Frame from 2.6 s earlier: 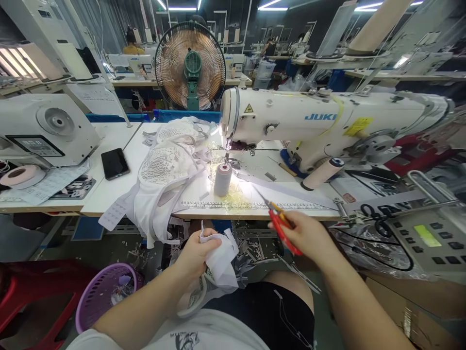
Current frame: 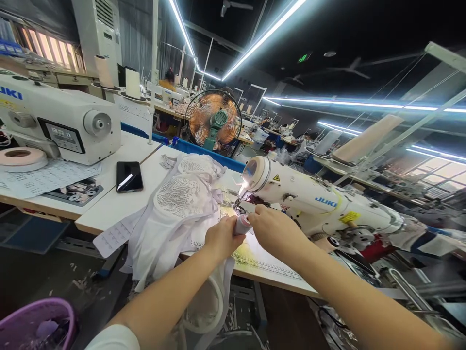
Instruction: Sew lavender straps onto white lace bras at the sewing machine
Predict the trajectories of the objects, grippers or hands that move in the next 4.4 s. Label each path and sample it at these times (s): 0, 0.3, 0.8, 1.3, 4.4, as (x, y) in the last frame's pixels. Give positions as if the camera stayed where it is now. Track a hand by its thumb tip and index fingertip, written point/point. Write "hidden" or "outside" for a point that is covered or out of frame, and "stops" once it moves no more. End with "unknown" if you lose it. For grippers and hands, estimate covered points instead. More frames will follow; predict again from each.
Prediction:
grey thread spool: (242, 225) (241, 225) (241, 222) hidden (342, 248)
white lace bra with lavender band: (208, 292) (209, 292) (211, 291) (213, 284) hidden
left hand: (241, 236)/(240, 224) (242, 236)/(240, 225) (239, 232)/(238, 217) (238, 229)/(236, 215) unknown
right hand: (258, 226)/(252, 228) (258, 227)/(250, 231) (254, 228)/(249, 229) (251, 233)/(248, 228) (318, 259)/(323, 259)

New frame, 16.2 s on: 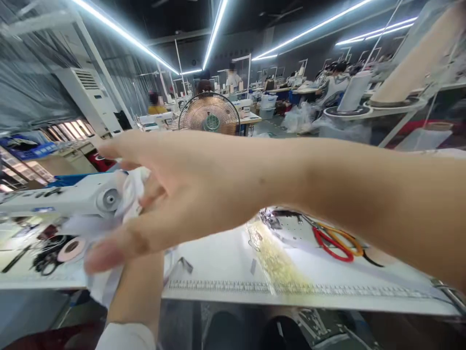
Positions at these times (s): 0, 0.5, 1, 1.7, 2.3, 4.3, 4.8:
white lace bra with lavender band: (165, 153) (173, 239) (219, 227) (221, 224) (218, 230) (229, 216) (229, 216)
right hand: (84, 246)/(111, 184) (269, 311)/(247, 283) (285, 258)/(291, 267) (267, 237)/(264, 238) (265, 347)/(259, 310) unknown

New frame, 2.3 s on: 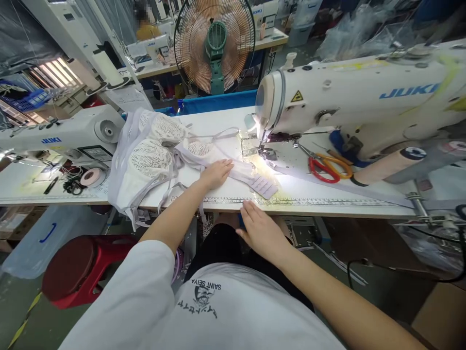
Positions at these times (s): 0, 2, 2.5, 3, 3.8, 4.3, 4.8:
white lace bra with lavender band: (211, 158) (222, 143) (222, 143) (222, 143) (217, 152) (217, 149) (223, 151)
left hand: (229, 173)/(235, 166) (251, 174)/(255, 167) (251, 168)/(254, 160) (256, 163)/(255, 161) (252, 172)/(254, 169) (248, 179)/(256, 169) (260, 167)/(259, 173)

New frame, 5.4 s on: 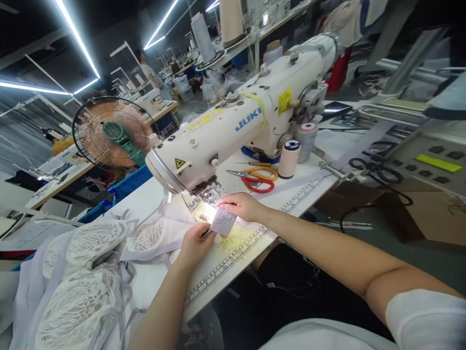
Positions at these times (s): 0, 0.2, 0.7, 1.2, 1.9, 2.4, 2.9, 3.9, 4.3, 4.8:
white lace bra with lavender band: (162, 238) (162, 237) (159, 237) (162, 229) (161, 234) (161, 239) (159, 237) (157, 235) stops
left hand: (213, 232)/(213, 237) (213, 232)/(211, 240) (212, 232)/(211, 241) (219, 249)/(223, 231) (220, 250)/(226, 225) (219, 250)/(219, 223) (213, 232)/(214, 220) (211, 220)/(211, 213) (209, 218)/(208, 209) (213, 228)/(215, 226)
right hand: (222, 206)/(216, 209) (220, 206)/(216, 210) (220, 208)/(215, 212) (227, 217)/(226, 221) (230, 224)/(226, 226) (227, 221)/(226, 225) (246, 254)/(232, 244) (241, 248)/(229, 241) (240, 248)/(228, 240) (235, 247)/(223, 240)

